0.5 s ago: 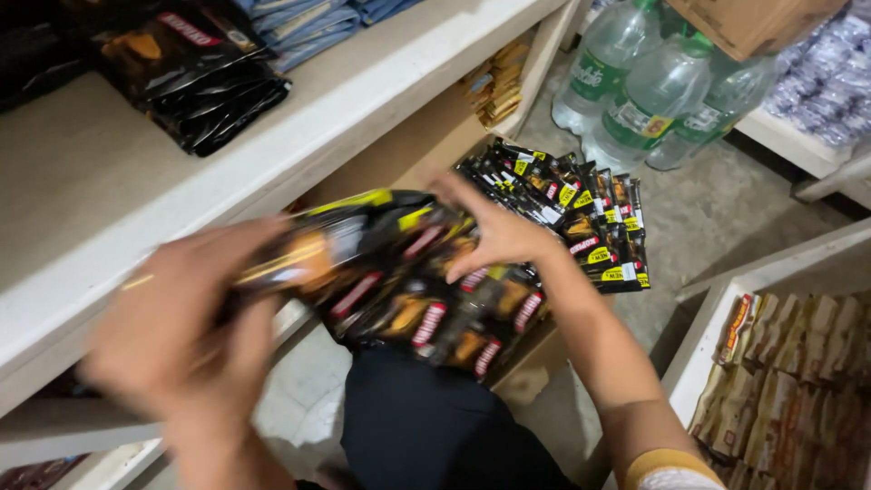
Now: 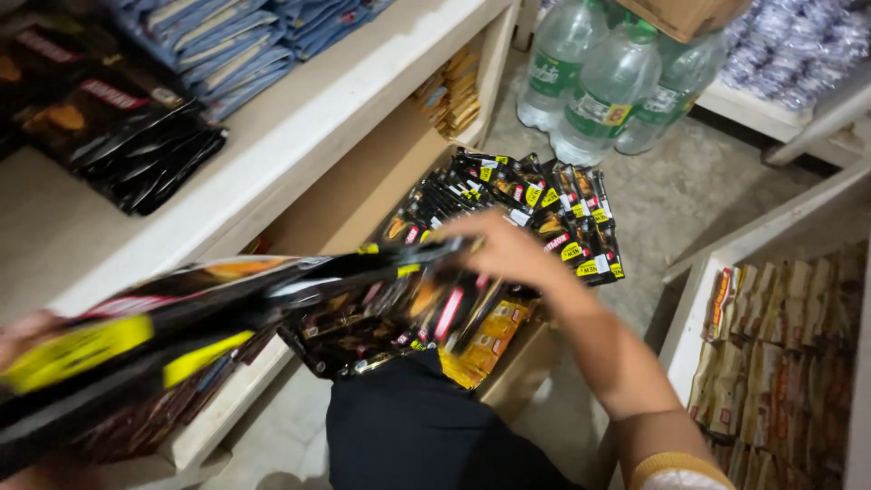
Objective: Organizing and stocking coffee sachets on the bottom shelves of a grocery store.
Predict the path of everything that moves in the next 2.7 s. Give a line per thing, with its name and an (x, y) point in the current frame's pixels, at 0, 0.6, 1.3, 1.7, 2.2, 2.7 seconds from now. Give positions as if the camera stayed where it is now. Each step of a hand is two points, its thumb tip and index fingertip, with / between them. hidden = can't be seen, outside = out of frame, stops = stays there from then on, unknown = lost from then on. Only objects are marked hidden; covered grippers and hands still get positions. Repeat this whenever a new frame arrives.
strip of black Kopiko coffee sachets: (259, 306) (451, 254) (454, 258) (446, 264) (432, 257) (423, 263)
left hand: (69, 348)/(85, 291) (350, 323)/(338, 321) (327, 371)/(364, 325) (291, 350)/(300, 334) (312, 335)/(244, 340) (271, 332)/(260, 325)
right hand: (449, 262)/(428, 247) (504, 264)/(488, 246) (596, 179)/(612, 166) (597, 177)/(594, 171) (562, 200)/(578, 211) (565, 216)/(569, 214)

